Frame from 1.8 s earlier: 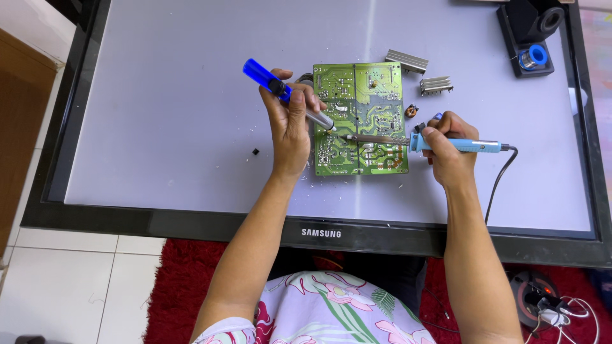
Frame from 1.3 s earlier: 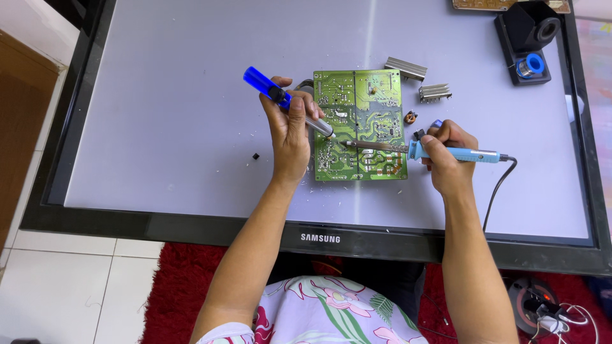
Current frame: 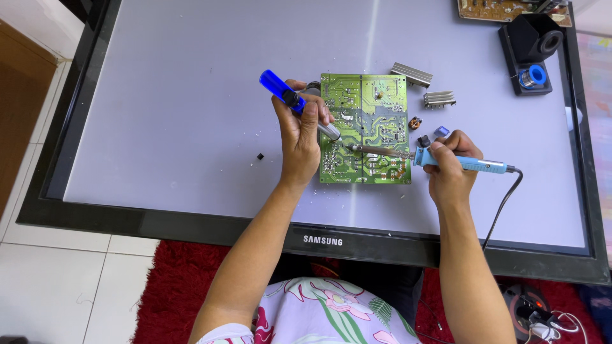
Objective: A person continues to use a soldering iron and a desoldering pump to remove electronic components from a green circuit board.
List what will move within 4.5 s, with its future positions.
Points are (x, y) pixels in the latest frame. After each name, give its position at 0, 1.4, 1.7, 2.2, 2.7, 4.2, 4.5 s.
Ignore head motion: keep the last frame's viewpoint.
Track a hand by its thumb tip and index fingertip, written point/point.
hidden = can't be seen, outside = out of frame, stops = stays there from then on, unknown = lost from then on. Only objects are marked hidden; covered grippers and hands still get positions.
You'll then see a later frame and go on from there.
light blue soldering iron: (432, 159) (430, 134) (431, 142) (436, 144) (428, 138) (461, 115) (450, 92)
blue and silver desoldering pump: (301, 107) (303, 108) (299, 106) (294, 118) (297, 118) (287, 113) (286, 112)
left hand: (311, 103)/(305, 84) (312, 102)/(307, 85) (302, 99)/(299, 83) (283, 97)/(287, 95) (287, 97)/(289, 96) (279, 96)/(280, 88) (278, 96)/(280, 89)
right hand: (433, 146)/(441, 159) (424, 124)/(434, 136) (425, 132)/(433, 144) (437, 132)/(444, 150) (435, 125)/(439, 144) (472, 113)/(470, 111) (458, 93)/(463, 86)

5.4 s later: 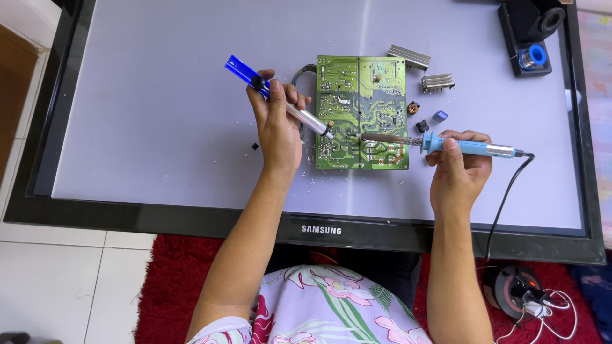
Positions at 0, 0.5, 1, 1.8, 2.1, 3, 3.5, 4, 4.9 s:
light blue soldering iron: (440, 144) (443, 146) (441, 146) (441, 115) (439, 99) (444, 105) (441, 104) (443, 106) (444, 111)
blue and silver desoldering pump: (280, 98) (284, 100) (283, 101) (287, 101) (290, 103) (297, 104) (297, 105) (297, 105) (325, 74)
left hand: (272, 83)/(273, 73) (275, 84)/(277, 75) (276, 85)/(278, 76) (284, 86)/(283, 80) (285, 86)/(286, 81) (294, 88)/(294, 85) (295, 88)/(295, 86) (292, 87)/(294, 82) (337, 69)/(333, 62)
right hand: (451, 137)/(459, 139) (454, 138)/(465, 142) (452, 137)/(465, 141) (449, 103)/(466, 105) (444, 85)/(462, 88) (446, 92)/(463, 94) (431, 97)/(456, 90) (440, 98)/(462, 101) (448, 99)/(462, 101)

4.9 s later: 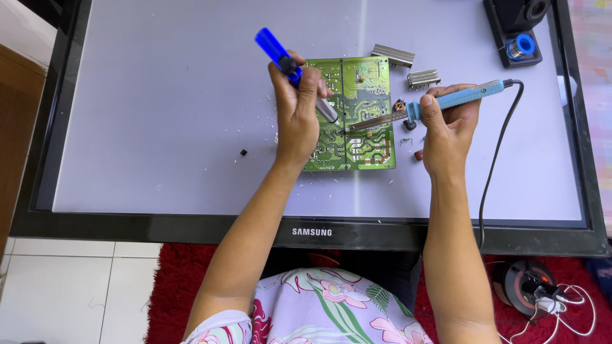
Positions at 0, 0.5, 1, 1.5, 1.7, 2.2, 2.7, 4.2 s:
light blue soldering iron: (425, 108) (427, 109) (428, 109) (427, 108) (428, 110) (428, 109) (447, 108) (425, 108)
blue and silver desoldering pump: (299, 78) (296, 92) (295, 90) (292, 91) (293, 90) (299, 92) (317, 94) (270, 87)
left hand: (309, 73)/(306, 67) (302, 85)/(301, 76) (301, 85)/(299, 75) (298, 86)/(297, 76) (299, 86)/(298, 76) (306, 87)/(305, 78) (329, 93)/(327, 84) (278, 79)/(275, 69)
right hand: (427, 96)/(442, 97) (426, 95)/(445, 98) (428, 94)/(445, 96) (434, 94)/(446, 97) (433, 94)/(445, 97) (433, 93)/(447, 95) (458, 94)/(470, 99) (428, 97)/(447, 97)

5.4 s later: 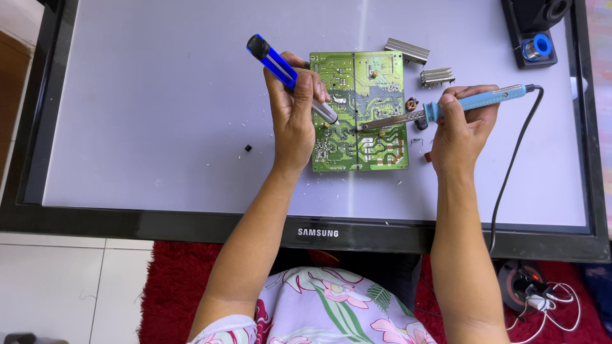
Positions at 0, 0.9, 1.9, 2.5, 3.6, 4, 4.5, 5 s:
light blue soldering iron: (443, 109) (442, 109) (442, 110) (440, 110) (441, 110) (441, 110) (441, 111) (460, 111)
blue and silver desoldering pump: (295, 82) (299, 84) (268, 96) (274, 79) (300, 84) (302, 85) (307, 87) (318, 91)
left hand: (306, 76)/(304, 66) (311, 78)/(308, 68) (225, 80)/(268, 108) (268, 68)/(279, 63) (307, 81)/(314, 74) (308, 82)/(315, 76) (314, 83)/(320, 79) (333, 90)/(335, 87)
right hand: (447, 99)/(465, 99) (447, 98)/(464, 100) (446, 94)/(465, 98) (447, 99)/(463, 100) (445, 95)/(464, 98) (445, 95)/(464, 98) (446, 95)/(465, 98) (468, 99)/(484, 101)

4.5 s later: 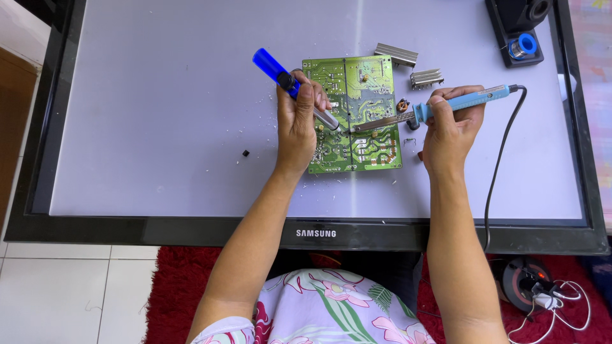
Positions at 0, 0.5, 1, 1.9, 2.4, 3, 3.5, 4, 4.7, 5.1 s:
light blue soldering iron: (430, 110) (448, 109) (453, 113) (422, 132) (418, 132) (418, 132) (420, 123) (419, 129) (416, 139) (419, 117)
blue and silver desoldering pump: (298, 92) (309, 95) (282, 87) (279, 93) (279, 92) (278, 91) (281, 93) (281, 101) stops
left hand: (305, 88)/(311, 83) (323, 94)/(325, 91) (291, 85)/(295, 81) (265, 80)/(283, 81) (280, 82)/(285, 77) (281, 83)/(283, 77) (289, 86)/(289, 81) (293, 97)/(291, 87) stops
right hand: (434, 94)/(452, 96) (455, 98)/(470, 99) (464, 99)/(476, 104) (439, 120)/(443, 125) (433, 121)/(437, 125) (430, 120)/(441, 128) (427, 108)/(440, 113) (425, 114)/(440, 123) (428, 125)/(441, 135) (422, 100)/(439, 108)

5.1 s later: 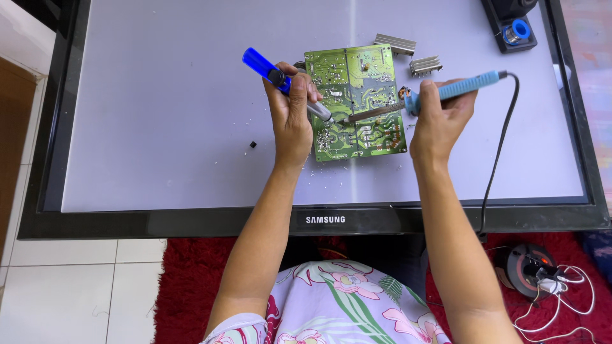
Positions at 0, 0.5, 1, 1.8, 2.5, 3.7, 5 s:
light blue soldering iron: (422, 99) (408, 70) (390, 58) (412, 69) (418, 85) (418, 88) (414, 73)
right hand: (424, 83)/(441, 89) (408, 49)/(424, 53) (386, 35)/(402, 33) (414, 48)/(424, 48) (431, 65)/(436, 68) (424, 71)/(436, 73) (411, 63)/(427, 55)

